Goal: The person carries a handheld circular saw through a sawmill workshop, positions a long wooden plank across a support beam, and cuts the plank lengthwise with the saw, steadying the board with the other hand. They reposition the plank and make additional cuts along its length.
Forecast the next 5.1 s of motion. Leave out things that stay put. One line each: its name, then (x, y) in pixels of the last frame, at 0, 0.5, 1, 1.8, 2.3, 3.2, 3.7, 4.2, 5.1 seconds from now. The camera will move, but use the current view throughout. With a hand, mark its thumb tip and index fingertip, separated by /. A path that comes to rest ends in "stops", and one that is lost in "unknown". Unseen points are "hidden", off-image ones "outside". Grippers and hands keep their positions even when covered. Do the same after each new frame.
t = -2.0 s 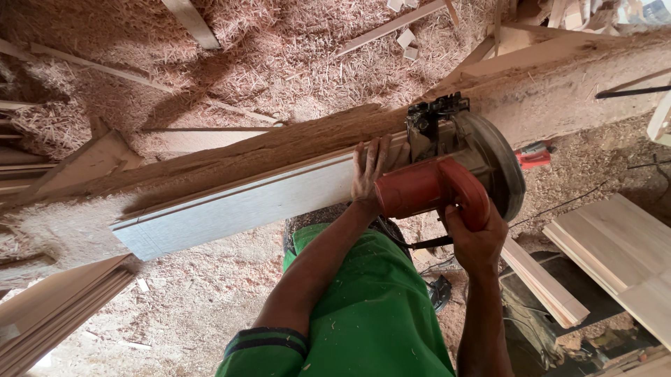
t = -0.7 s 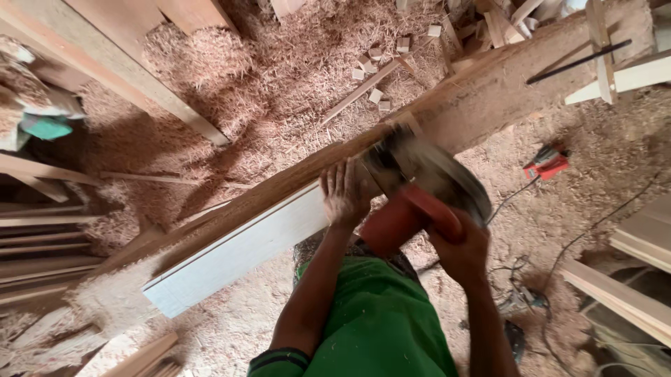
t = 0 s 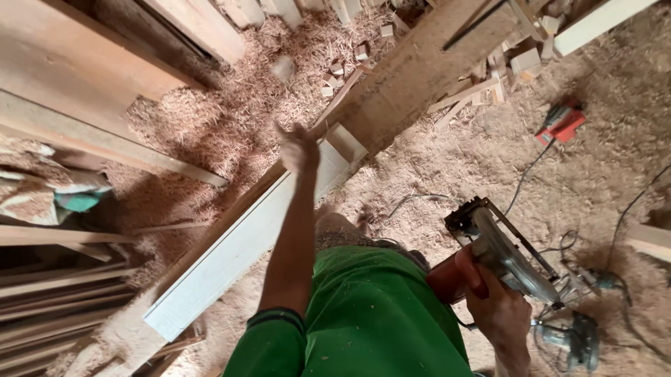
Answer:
red circular saw: (493, 262) (495, 253) (476, 233) (465, 229) (465, 233) (471, 256) (463, 244) (413, 203) (360, 176)
long pale grooved plank: (262, 230) (261, 225) (256, 225) (262, 225) (256, 233) (261, 208) (276, 212) (276, 214) (281, 225)
small wooden offcut: (283, 69) (320, 97) stops
left hand: (311, 122)/(284, 118) (324, 187)/(290, 161) (279, 243)/(240, 199) (268, 222)/(249, 220) (265, 244)/(245, 213) (250, 213)/(257, 190) (286, 233)/(266, 188) (324, 170)/(300, 149) (337, 178)/(318, 151)
right hand: (470, 282)/(478, 263) (475, 271)/(483, 248) (459, 255)/(466, 227) (440, 252)/(449, 226) (439, 255)/(450, 230) (452, 264)/(467, 238) (450, 260)/(463, 238) (412, 226)/(422, 209) (371, 202)/(378, 188)

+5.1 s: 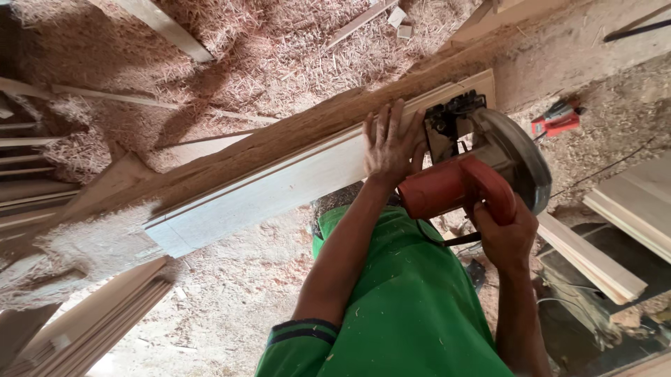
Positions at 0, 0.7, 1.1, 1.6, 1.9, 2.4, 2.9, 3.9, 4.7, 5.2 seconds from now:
red circular saw: (472, 168) (473, 163) (473, 160) (473, 154) (473, 147) (473, 139) (472, 129) (470, 114) (507, 178) (554, 237)
long pale grooved plank: (325, 168) (321, 171) (320, 171) (317, 173) (317, 171) (317, 169) (317, 169) (310, 168) (312, 172) (335, 166)
small wooden offcut: hidden hidden hidden hidden hidden hidden hidden hidden (477, 59) (435, 40)
left hand: (422, 145)/(422, 109) (422, 143)/(421, 108) (422, 141)/(419, 108) (423, 140)/(418, 107) (425, 135)/(418, 107) (415, 138)/(416, 108) (420, 147)/(416, 110) (424, 141)/(415, 106) (412, 130)/(403, 98) (465, 72)/(453, 28)
right hand: (479, 204)/(489, 189) (480, 201)/(490, 185) (480, 200)/(489, 183) (480, 193)/(489, 176) (480, 187)/(489, 170) (480, 177)/(488, 163) (478, 170)/(486, 154) (474, 155)/(483, 142) (508, 217)/(525, 195) (528, 252)/(549, 239)

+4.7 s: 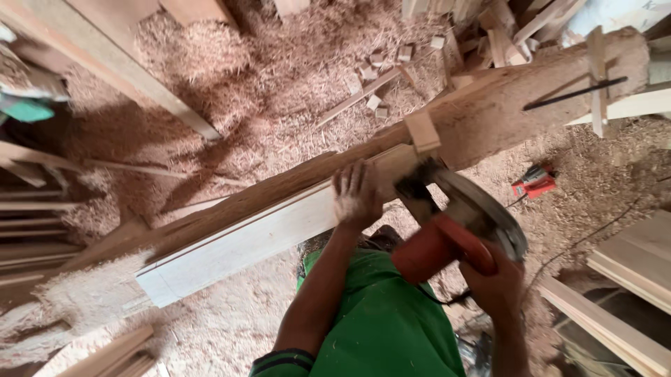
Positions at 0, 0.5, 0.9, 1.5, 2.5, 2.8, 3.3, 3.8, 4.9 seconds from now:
red circular saw: (458, 225) (521, 285) (527, 280) (513, 272) (502, 288) (499, 290) (501, 285) (494, 267) (507, 273)
long pale grooved plank: (288, 225) (308, 219) (320, 210) (296, 207) (295, 207) (317, 230) (338, 242) (348, 232) (270, 252)
small wooden offcut: (421, 131) (405, 123) (377, 81) stops
left hand: (378, 189)/(367, 163) (414, 141)/(399, 109) (364, 220)/(346, 175) (323, 243)/(300, 189) (316, 238)/(294, 187) (332, 252)/(326, 210) (343, 252)/(341, 238) (329, 254)/(321, 258) (261, 267)/(265, 248)
right hand: (465, 261)/(476, 240) (499, 301)/(516, 287) (495, 299)/(509, 278) (479, 292)/(489, 267) (463, 303)/(475, 279) (462, 305)/(476, 282) (466, 301)/(479, 278) (462, 287)/(471, 262) (483, 286)/(493, 264)

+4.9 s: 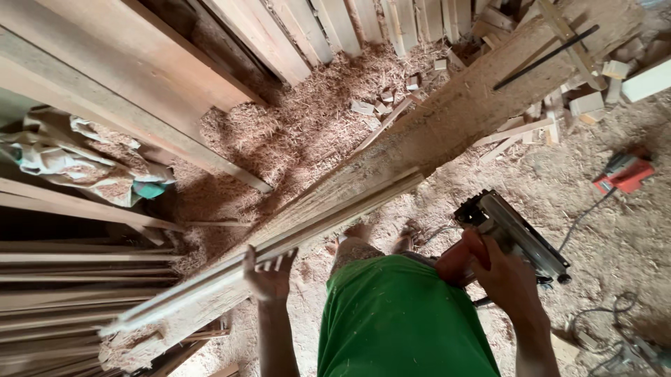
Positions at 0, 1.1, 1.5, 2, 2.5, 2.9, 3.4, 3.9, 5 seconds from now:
red circular saw: (498, 243) (492, 244) (454, 218) (433, 198) (437, 198) (438, 197) (434, 195) (431, 190) (419, 180)
long pale grooved plank: (275, 249) (322, 220) (322, 226) (327, 235) (332, 238) (333, 241) (333, 241) (330, 243) (327, 246)
left hand: (249, 248)/(264, 242) (373, 216)/(348, 178) (383, 189)/(362, 168) (402, 196)/(385, 172) (408, 195)/(389, 168) (408, 196)/(389, 169) (410, 198)/(391, 170) (411, 198)/(390, 171) (402, 203)/(388, 177)
right hand: (473, 260)/(483, 236) (476, 269)/(491, 248) (454, 245)/(463, 222) (443, 227)/(448, 210) (449, 229)/(454, 213) (450, 227)/(456, 214) (448, 225)/(452, 210) (443, 220)/(448, 207) (430, 209)/(435, 197)

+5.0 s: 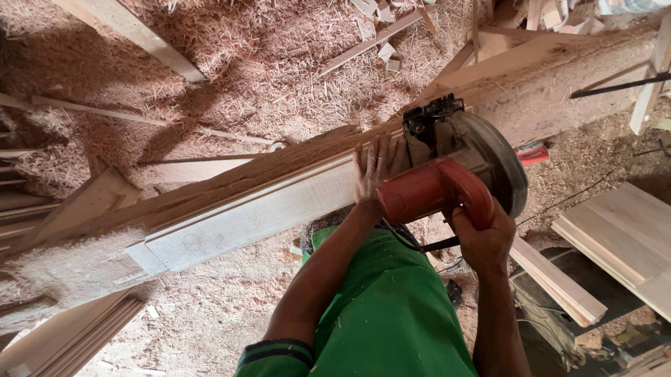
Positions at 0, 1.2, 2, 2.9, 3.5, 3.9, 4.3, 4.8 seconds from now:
red circular saw: (454, 170) (452, 154) (446, 139) (490, 255) (487, 237) (491, 238) (483, 221) (458, 188)
long pale grooved plank: (302, 197) (298, 198) (290, 191) (285, 159) (279, 139) (302, 157) (312, 165) (308, 178)
left hand: (401, 169)/(399, 137) (407, 173)/(398, 139) (393, 164)/(383, 134) (305, 190)/(280, 129) (282, 171)/(261, 111) (307, 182)/(292, 128) (371, 156)/(361, 124) (401, 156)/(394, 121)
right hand: (460, 209)/(467, 195) (457, 196)/(464, 183) (443, 184)/(462, 169) (459, 270)/(476, 257) (455, 253)/(471, 239) (457, 251)/(475, 238) (466, 243)/(483, 228) (452, 219)/(465, 204)

